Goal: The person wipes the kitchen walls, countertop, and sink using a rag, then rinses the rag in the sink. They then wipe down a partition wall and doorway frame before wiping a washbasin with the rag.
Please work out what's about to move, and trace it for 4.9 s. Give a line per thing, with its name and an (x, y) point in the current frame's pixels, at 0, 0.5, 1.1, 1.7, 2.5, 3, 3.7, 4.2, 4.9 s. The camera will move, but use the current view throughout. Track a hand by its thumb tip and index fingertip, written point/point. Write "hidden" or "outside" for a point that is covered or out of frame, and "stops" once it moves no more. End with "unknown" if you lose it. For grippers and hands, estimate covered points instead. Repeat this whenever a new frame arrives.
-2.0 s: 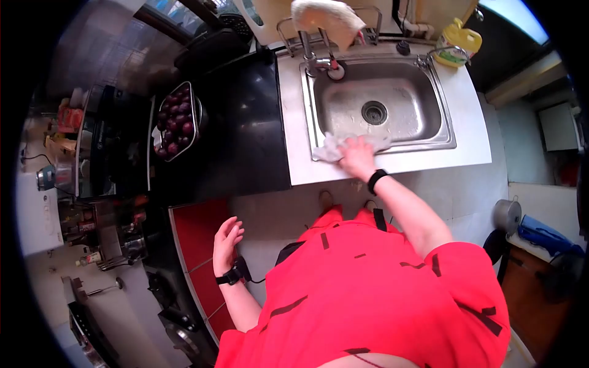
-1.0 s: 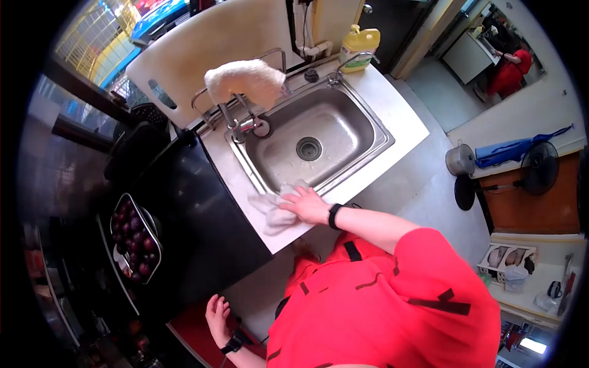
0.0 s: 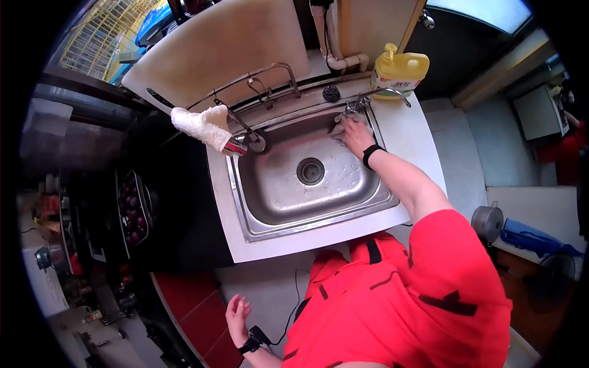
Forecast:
light grey rag: (342, 127) (366, 171) (355, 128) (402, 203) (358, 176) (292, 177) (286, 177) (283, 175) (280, 178)
left hand: (241, 299)/(238, 293) (228, 296)/(226, 289) (227, 297)/(224, 290) (249, 259)/(246, 248) (241, 179)/(232, 165) (256, 158)/(248, 142) (275, 192)/(272, 174) (278, 177)/(277, 163) (268, 168)/(267, 154)
right hand: (347, 135)/(347, 130) (371, 176)/(371, 166) (365, 140)/(358, 122) (408, 222)/(404, 211) (362, 169)/(358, 164) (308, 168)/(294, 164) (298, 161)/(285, 162) (289, 160)/(280, 160) (297, 158)/(281, 159)

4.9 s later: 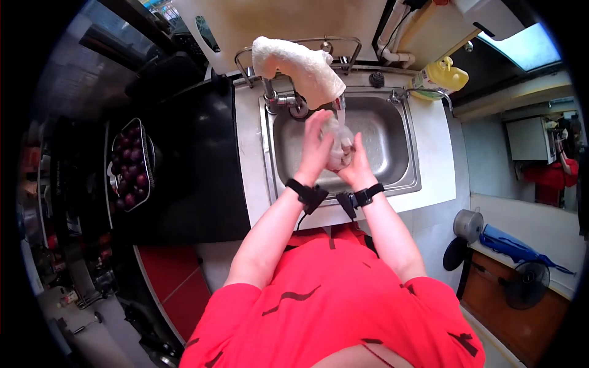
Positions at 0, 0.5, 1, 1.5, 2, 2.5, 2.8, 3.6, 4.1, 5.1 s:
light grey rag: (338, 145) (333, 156) (346, 152) (337, 157) (348, 155) (377, 179) (419, 196) (384, 177) (397, 185) (359, 195)
left hand: (333, 133)/(333, 118) (330, 122)/(335, 124) (355, 144)/(351, 138) (312, 99)/(315, 95) (357, 158)/(353, 138) (390, 173)/(384, 164) (425, 224)/(428, 195) (399, 159)/(393, 162) (407, 196)/(401, 188) (379, 182)/(372, 187)
right hand: (357, 129)/(336, 128) (346, 136)/(336, 133) (355, 137)/(344, 137) (355, 139)/(345, 137) (351, 153)/(347, 152) (396, 156)/(367, 152) (428, 170)/(410, 172) (389, 154)/(381, 165) (415, 163)/(392, 156) (368, 173)/(356, 180)

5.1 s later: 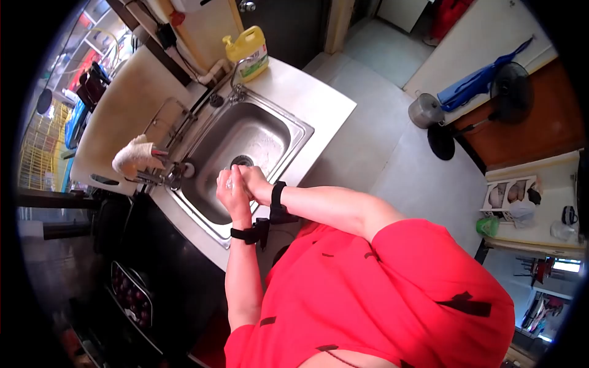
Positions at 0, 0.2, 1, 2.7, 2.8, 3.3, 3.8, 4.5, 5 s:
light grey rag: (239, 186) (240, 189) (395, 149) (462, 54) (466, 37) (501, 3) hidden hidden hidden
left hand: (235, 166)/(238, 173) (227, 170)/(236, 178) (388, 142)/(387, 131) (460, 41)/(456, 31) (448, 28)/(446, 19) outside outside outside unknown
right hand: (234, 167)/(233, 179) (237, 170)/(238, 182) (405, 131)/(394, 139) (460, 47)/(456, 46) (471, 38)/(469, 38) (501, 4)/(499, 0) unknown

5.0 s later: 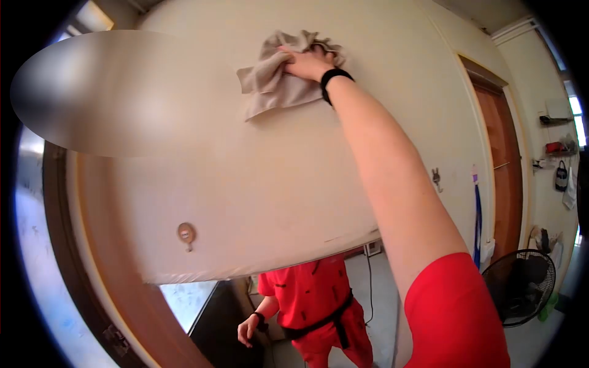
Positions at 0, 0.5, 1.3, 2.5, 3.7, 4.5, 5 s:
light grey rag: (350, 130) (464, 113) (278, 152) (471, 265) (283, 297) outside (210, 310)

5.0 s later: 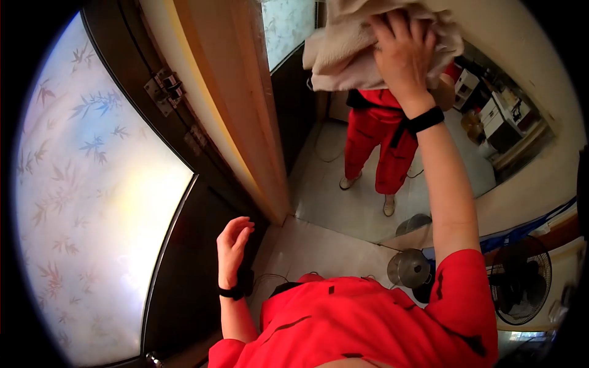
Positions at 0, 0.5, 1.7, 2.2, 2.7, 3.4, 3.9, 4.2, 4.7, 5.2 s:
light grey rag: (373, 48) (308, 161) (436, 132) (457, 201) (412, 204) (307, 173) (305, 162) (337, 139) (270, 114) (186, 108)
left hand: (248, 226)/(248, 217) (231, 248)/(230, 238) outside (504, 351)/(517, 341) (346, 333)/(362, 321) (159, 222)/(167, 198) (165, 217)/(174, 197) (168, 214)/(179, 193) (151, 233)/(158, 210) (141, 244)/(144, 225)
right hand: (375, 38)/(362, 22) (301, 153)/(298, 148) (448, 142)/(444, 124) (457, 197)/(469, 192) (421, 197)/(423, 196) (308, 162)/(305, 158) (305, 158)/(310, 154) (347, 122)/(348, 115) (279, 106)/(283, 93) (191, 98)/(190, 89)

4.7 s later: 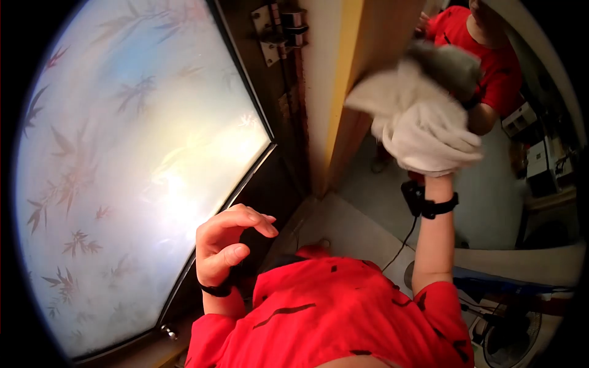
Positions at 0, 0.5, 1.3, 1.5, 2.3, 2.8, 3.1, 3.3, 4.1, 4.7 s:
light grey rag: (419, 120) (311, 66) (336, 49) (315, 83) (329, 193) (559, 279) hidden hidden (534, 277) (543, 281)
left hand: (245, 253)/(257, 217) (215, 256)/(219, 227) (222, 239)/(230, 214) (222, 235)/(228, 211) (279, 223)/(281, 207) (477, 269)/(481, 243) unknown
right hand: (435, 119)/(440, 104) (326, 56)/(327, 42) (380, 44)/(347, 10) (347, 83)/(324, 60) (339, 188)/(333, 178) unknown

